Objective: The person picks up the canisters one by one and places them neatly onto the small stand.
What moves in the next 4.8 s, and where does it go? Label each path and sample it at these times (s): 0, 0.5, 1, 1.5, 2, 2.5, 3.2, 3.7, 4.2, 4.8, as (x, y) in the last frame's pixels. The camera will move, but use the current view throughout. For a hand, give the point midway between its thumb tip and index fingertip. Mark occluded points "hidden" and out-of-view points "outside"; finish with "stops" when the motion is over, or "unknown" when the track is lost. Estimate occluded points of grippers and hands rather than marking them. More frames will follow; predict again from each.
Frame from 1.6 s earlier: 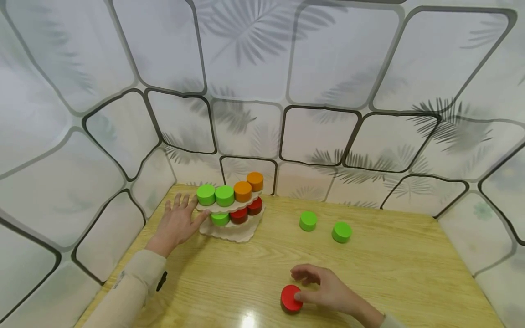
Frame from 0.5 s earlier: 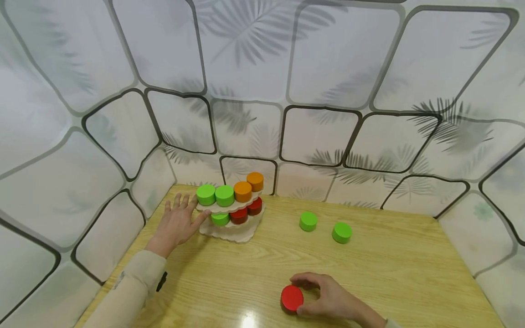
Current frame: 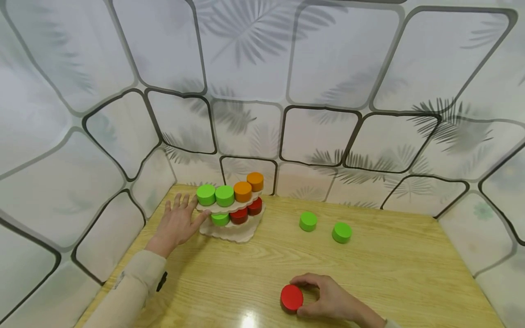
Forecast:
red round canister: (291, 298) (289, 295) (276, 284) (260, 266) (251, 253) (244, 249) (240, 241) (236, 238) (233, 236) (231, 234)
right hand: (293, 296) (290, 294) (276, 282) (261, 264) (251, 252) (245, 248) (240, 242) (235, 238) (232, 237) (231, 236)

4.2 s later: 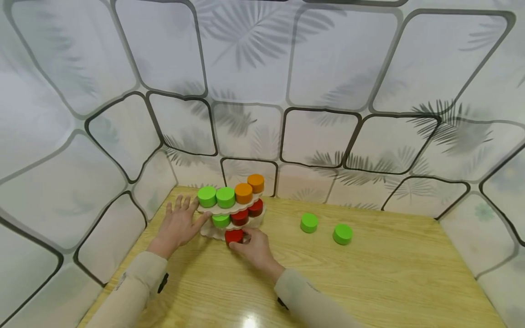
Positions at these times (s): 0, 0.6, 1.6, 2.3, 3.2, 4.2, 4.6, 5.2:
right hand: (233, 238) (232, 237) (242, 237) (274, 226) (305, 214) (310, 218) (310, 219) (306, 219)

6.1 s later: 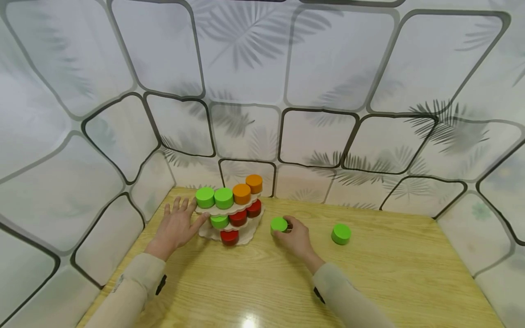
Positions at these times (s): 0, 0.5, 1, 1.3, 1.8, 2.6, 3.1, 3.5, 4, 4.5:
green round canister: (279, 226) (267, 228) (259, 230) (254, 231) (252, 230) (247, 230) stops
right hand: (278, 224) (266, 226) (258, 229) (253, 230) (250, 229) (248, 231) (247, 230) (247, 230) (248, 229) (265, 223)

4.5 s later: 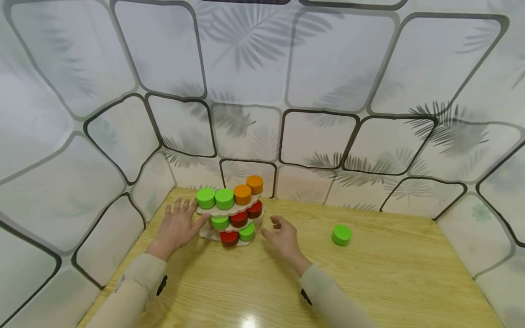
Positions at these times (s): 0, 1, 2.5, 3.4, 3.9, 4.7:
green round canister: (341, 235) (341, 235) (341, 235) (340, 235) (339, 235) (310, 228)
right hand: (266, 224) (310, 216) (343, 228) (342, 235) (340, 233) (311, 226)

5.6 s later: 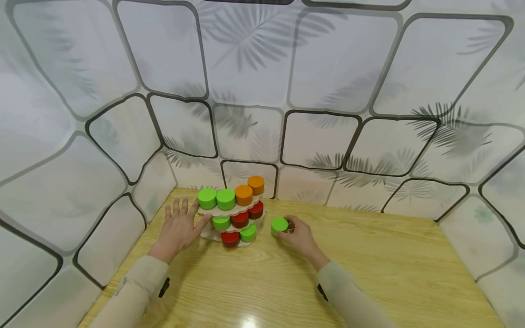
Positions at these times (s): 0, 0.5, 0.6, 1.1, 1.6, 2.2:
green round canister: (280, 226) (268, 224) (267, 224) (263, 223) (261, 221) hidden
right hand: (280, 224) (268, 223) (267, 223) (262, 221) (260, 219) unknown

